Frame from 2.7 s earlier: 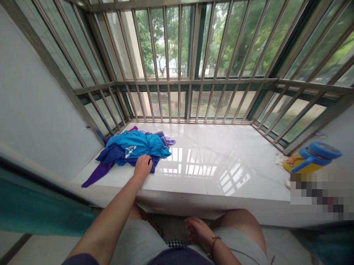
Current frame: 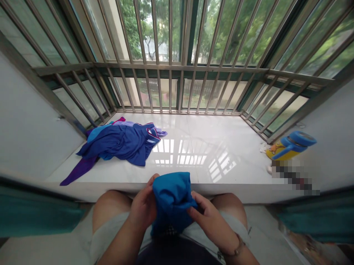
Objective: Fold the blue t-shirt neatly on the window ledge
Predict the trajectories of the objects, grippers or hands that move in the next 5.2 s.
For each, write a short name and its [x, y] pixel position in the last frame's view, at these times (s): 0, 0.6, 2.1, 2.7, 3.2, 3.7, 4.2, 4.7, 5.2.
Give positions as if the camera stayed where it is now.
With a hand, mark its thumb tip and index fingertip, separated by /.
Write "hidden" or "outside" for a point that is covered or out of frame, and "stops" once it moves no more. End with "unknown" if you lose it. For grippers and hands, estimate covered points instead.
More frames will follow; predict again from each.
bright blue t-shirt: [172, 200] [187, 199] [174, 114] [196, 139] [249, 180] [191, 164] [180, 179] [185, 176] [187, 174]
left hand: [154, 183]/[158, 182] [170, 190]/[168, 180] [93, 62]/[86, 49] unknown
right hand: [188, 203]/[187, 205] [209, 188]/[207, 198] [264, 100]/[258, 100] [317, 137]/[313, 138] [262, 76]/[260, 77] [155, 160]/[144, 154] [199, 162]/[199, 154] [215, 161]/[217, 156] [219, 159]/[219, 154]

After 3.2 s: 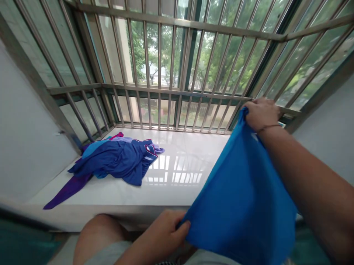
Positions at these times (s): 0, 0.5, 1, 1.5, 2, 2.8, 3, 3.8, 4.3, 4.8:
bright blue t-shirt: [243, 202] [188, 183] [177, 200] [182, 197] [183, 195] [180, 189] [179, 186] [178, 184] [184, 183] [185, 185]
right hand: [246, 108]/[245, 108] [153, 178]/[141, 172] [195, 181]/[195, 173] [212, 180]/[213, 175] [215, 178]/[215, 173] [208, 164]/[208, 161] [206, 161]/[206, 158] [203, 153]/[203, 153] [213, 159]/[215, 158] [214, 154]/[215, 155]

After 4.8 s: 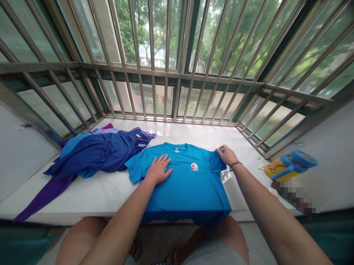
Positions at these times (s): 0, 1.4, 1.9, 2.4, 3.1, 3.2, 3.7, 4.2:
bright blue t-shirt: [183, 183] [178, 183] [179, 183] [179, 183] [178, 182] [178, 182] [174, 183] [180, 185]
left hand: [172, 169]/[171, 159] [171, 169]/[171, 159] [172, 169]/[171, 159] [172, 169]/[171, 159] [172, 169]/[171, 159] [172, 169]/[172, 159] [140, 173]/[130, 174] [163, 172]/[162, 163]
right hand: [215, 150]/[217, 150] [204, 176]/[203, 171] [202, 170]/[203, 171] [201, 174]/[203, 165] [195, 155]/[200, 150] stops

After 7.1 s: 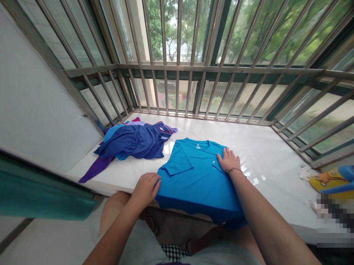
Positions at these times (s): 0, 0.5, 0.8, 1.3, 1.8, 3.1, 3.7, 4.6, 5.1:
bright blue t-shirt: [198, 180] [197, 180] [196, 179] [195, 178] [195, 178] [197, 177] [200, 180] [199, 186] [199, 188]
left hand: [159, 180]/[162, 179] [177, 150]/[182, 146] [179, 145]/[179, 144] [173, 140]/[176, 138] [177, 145]/[177, 140] [177, 141]/[173, 140] [168, 156]/[168, 156] [169, 163]/[168, 159] [170, 166]/[167, 161]
right hand: [218, 153]/[224, 148] [218, 153]/[224, 148] [218, 153]/[224, 148] [218, 153]/[224, 148] [218, 153]/[223, 148] [224, 148]/[225, 148] [240, 163]/[239, 163] [235, 178]/[236, 175] [241, 177]/[240, 179]

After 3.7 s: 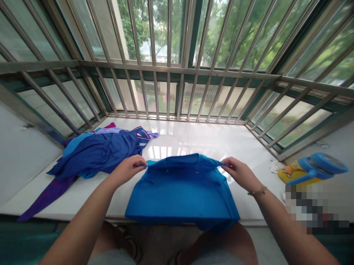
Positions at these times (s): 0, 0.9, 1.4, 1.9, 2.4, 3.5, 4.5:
bright blue t-shirt: [183, 190] [182, 196] stops
left hand: [147, 167]/[146, 167] [149, 174]/[148, 169] [150, 177]/[147, 171] [151, 167]/[150, 165] [152, 171]/[149, 168] [152, 168]/[149, 168] [154, 176]/[152, 170]
right hand: [221, 166]/[220, 166] [217, 180]/[218, 177] [223, 179]/[222, 180] [225, 167]/[226, 170] [224, 175]/[224, 180] [221, 181]/[223, 184] [217, 179]/[212, 173]

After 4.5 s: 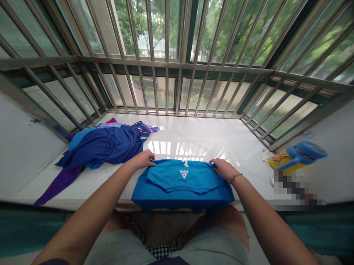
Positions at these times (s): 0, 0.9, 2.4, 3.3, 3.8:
bright blue t-shirt: [183, 185] [186, 177] [186, 176] [185, 177] [190, 177]
left hand: [156, 166]/[154, 161] [151, 173]/[156, 171] [148, 170]/[143, 174] [147, 177]/[146, 171] [146, 174]/[145, 172]
right hand: [214, 168]/[210, 163] [225, 174]/[218, 170] [230, 176]/[232, 181] [226, 175]/[231, 179] [229, 174]/[233, 182]

